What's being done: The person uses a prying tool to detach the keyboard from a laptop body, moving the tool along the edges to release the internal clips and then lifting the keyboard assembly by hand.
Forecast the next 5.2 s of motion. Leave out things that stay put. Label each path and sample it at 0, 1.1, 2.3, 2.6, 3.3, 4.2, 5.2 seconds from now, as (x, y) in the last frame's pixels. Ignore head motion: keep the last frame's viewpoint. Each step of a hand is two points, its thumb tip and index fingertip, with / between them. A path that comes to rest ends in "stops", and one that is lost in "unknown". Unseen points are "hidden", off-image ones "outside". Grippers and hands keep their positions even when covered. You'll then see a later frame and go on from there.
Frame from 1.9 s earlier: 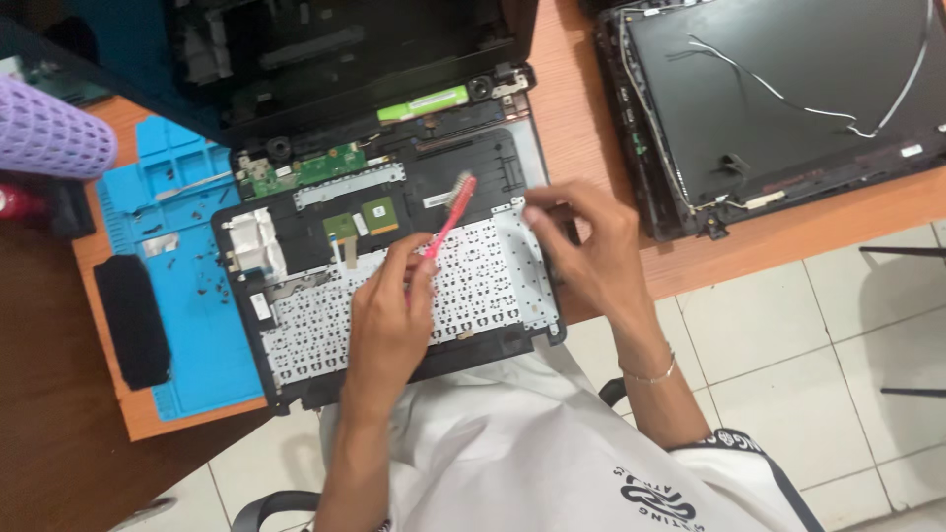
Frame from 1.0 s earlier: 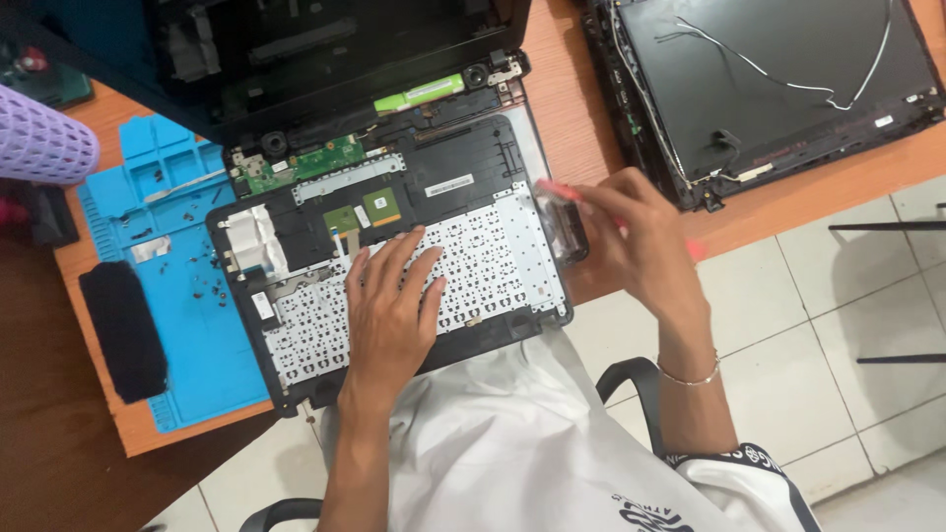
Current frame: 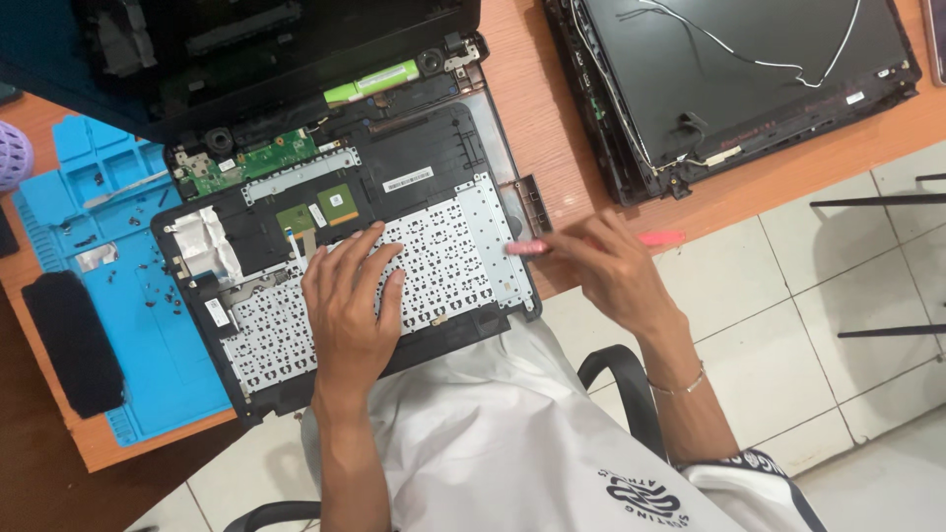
pink toothbrush: (594, 242) (596, 257) (614, 298) (629, 302) (627, 309) (615, 313) (594, 315)
right hand: (584, 259)/(550, 233) (577, 271)/(550, 263) (592, 308)/(581, 295) (606, 313)/(587, 297) (601, 323)/(578, 307) (589, 324)/(563, 308) (574, 329)/(540, 307)

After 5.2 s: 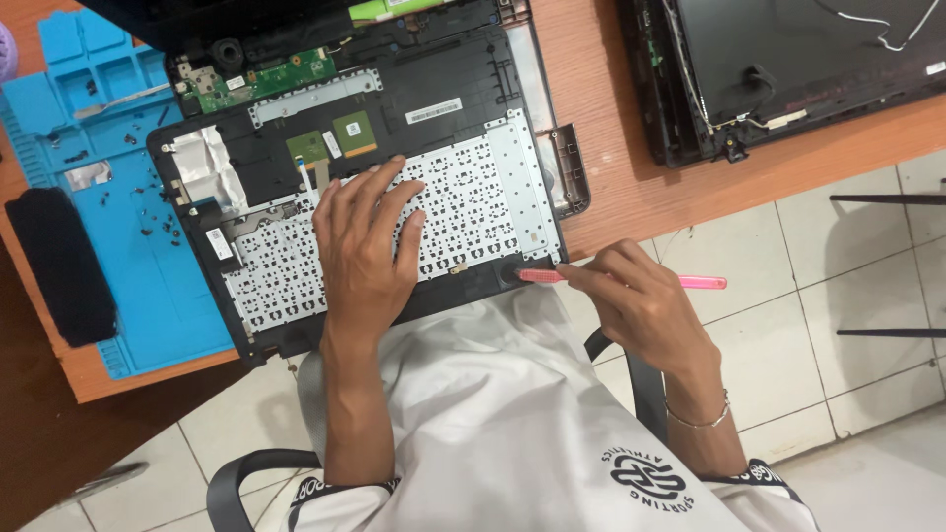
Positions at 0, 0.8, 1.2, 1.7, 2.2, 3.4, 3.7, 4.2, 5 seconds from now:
pink toothbrush: (622, 279) (612, 258) (604, 252) (595, 257) (622, 268) (607, 283) (633, 268) (638, 269) (623, 265)
right hand: (597, 293)/(565, 266) (585, 269)/(547, 250) (574, 267)/(536, 246) (568, 278)/(530, 262) (587, 286)/(550, 272) (587, 301)/(545, 280) (604, 283)/(568, 262) (606, 284)/(569, 263) (592, 279)/(550, 255)

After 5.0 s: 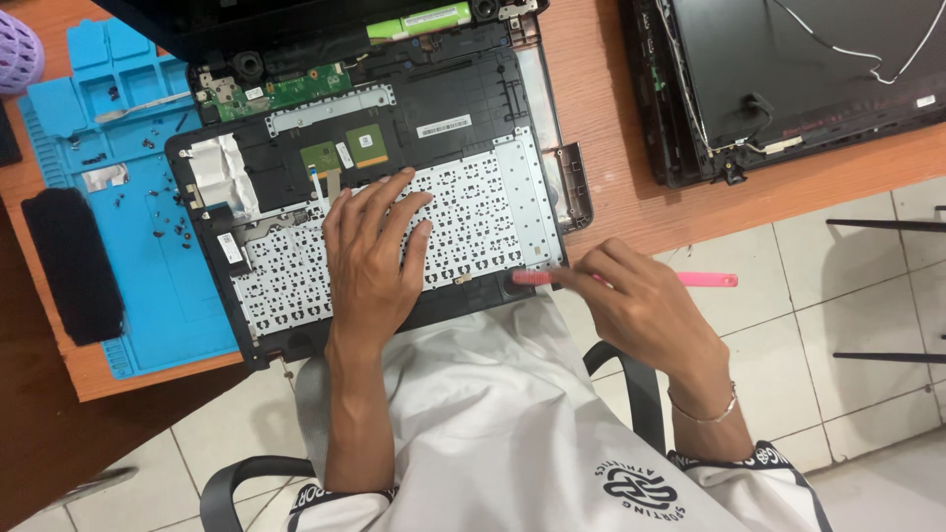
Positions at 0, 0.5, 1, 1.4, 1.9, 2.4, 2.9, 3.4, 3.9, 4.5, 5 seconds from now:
pink toothbrush: (625, 278) (627, 284) (621, 278) (609, 275) (620, 282) (616, 284) (584, 292) (577, 289) (573, 290) (571, 299) (599, 288)
right hand: (594, 291)/(555, 266) (593, 303)/(561, 285) (591, 296)/(552, 275) (585, 295)/(540, 272) (594, 302)/(553, 279) (586, 302)/(549, 282) (561, 308)/(525, 289) (558, 310)/(516, 287) (550, 314)/(509, 291) (549, 318)/(511, 295) (572, 305)/(533, 284)

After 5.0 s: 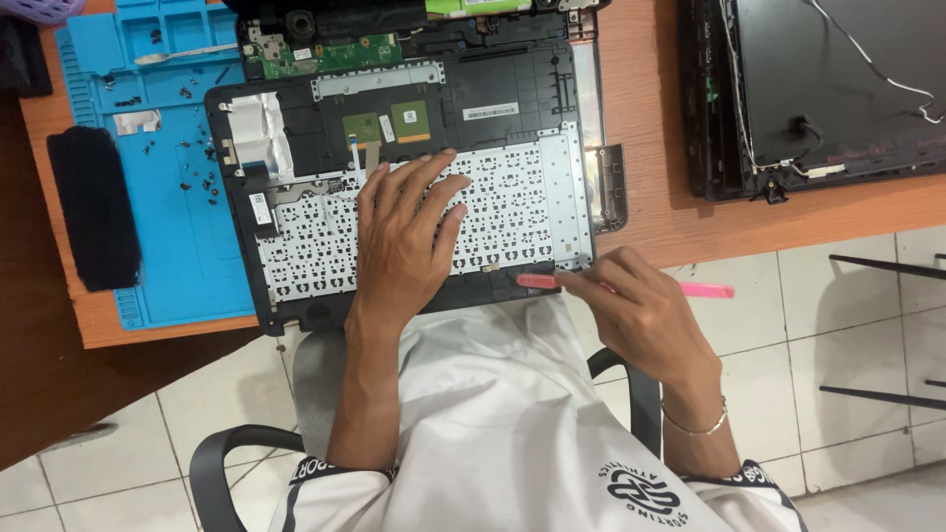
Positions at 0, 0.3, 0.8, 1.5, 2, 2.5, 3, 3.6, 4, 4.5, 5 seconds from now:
pink toothbrush: (625, 287) (616, 271) (618, 270) (613, 279) (623, 279) (620, 284) (606, 295) (606, 290) (595, 296) (591, 295) (597, 286)
right hand: (594, 301)/(560, 275) (583, 284)/(550, 258) (586, 286)/(548, 260) (584, 289)/(548, 264) (589, 296)/(561, 274) (588, 302)/(555, 277) (578, 317)/(546, 291) (573, 306)/(541, 282) (567, 311)/(537, 287) (565, 313)/(530, 285) (567, 302)/(534, 276)

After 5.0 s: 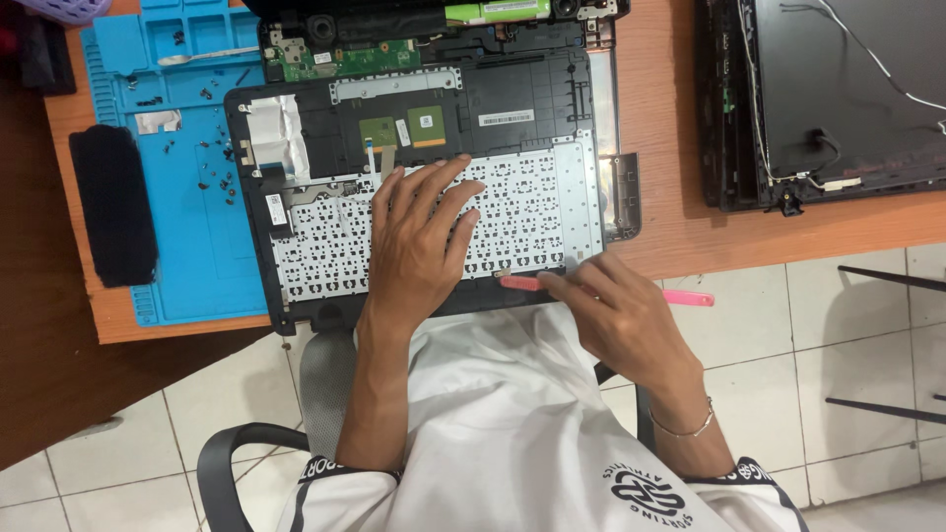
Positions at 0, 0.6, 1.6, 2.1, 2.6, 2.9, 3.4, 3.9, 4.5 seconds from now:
pink toothbrush: (606, 291) (611, 291) (624, 297) (640, 288) (639, 284) (637, 284) (624, 286) (626, 303) (618, 304)
right hand: (575, 306)/(544, 279) (582, 303)/(549, 276) (596, 310)/(556, 277) (607, 300)/(577, 271) (601, 297)/(568, 268) (601, 295)/(568, 270) (591, 297)/(563, 270) (593, 315)/(565, 287) (589, 318)/(555, 290)

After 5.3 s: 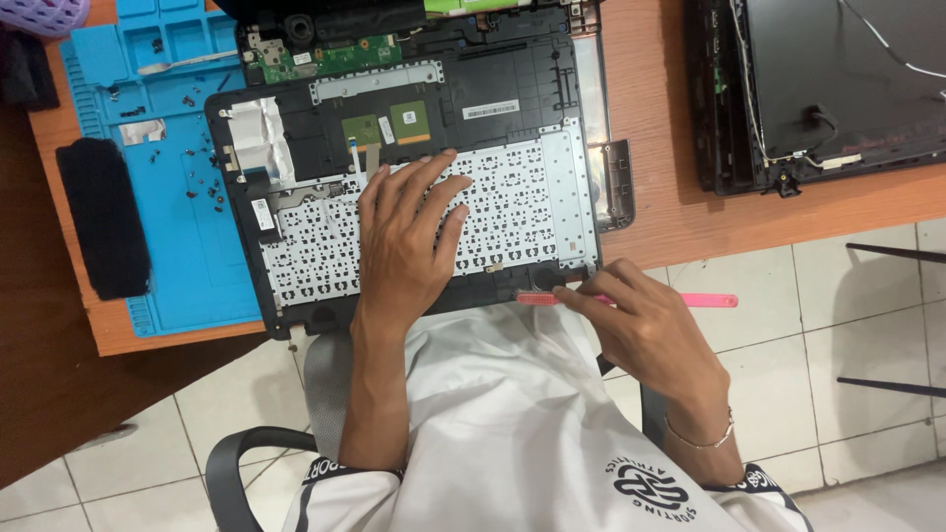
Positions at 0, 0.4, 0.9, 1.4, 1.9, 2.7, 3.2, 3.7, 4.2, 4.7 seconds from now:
pink toothbrush: (627, 299) (624, 290) (607, 296) (592, 284) (575, 268) (585, 276) (597, 286) (579, 280) (586, 286) (581, 290)
left hand: (463, 211)/(464, 182) (463, 210)/(464, 181) (463, 210)/(464, 181) (464, 214)/(465, 183) (453, 216)/(454, 187) (423, 216)/(424, 195) stops
right hand: (595, 314)/(560, 283) (593, 310)/(560, 282) (580, 315)/(544, 288) (562, 302)/(529, 274) (554, 289)/(508, 266) (559, 297)/(513, 270) (570, 302)/(528, 278) (554, 297)/(515, 273) (552, 306)/(520, 286) (557, 312)/(521, 288)

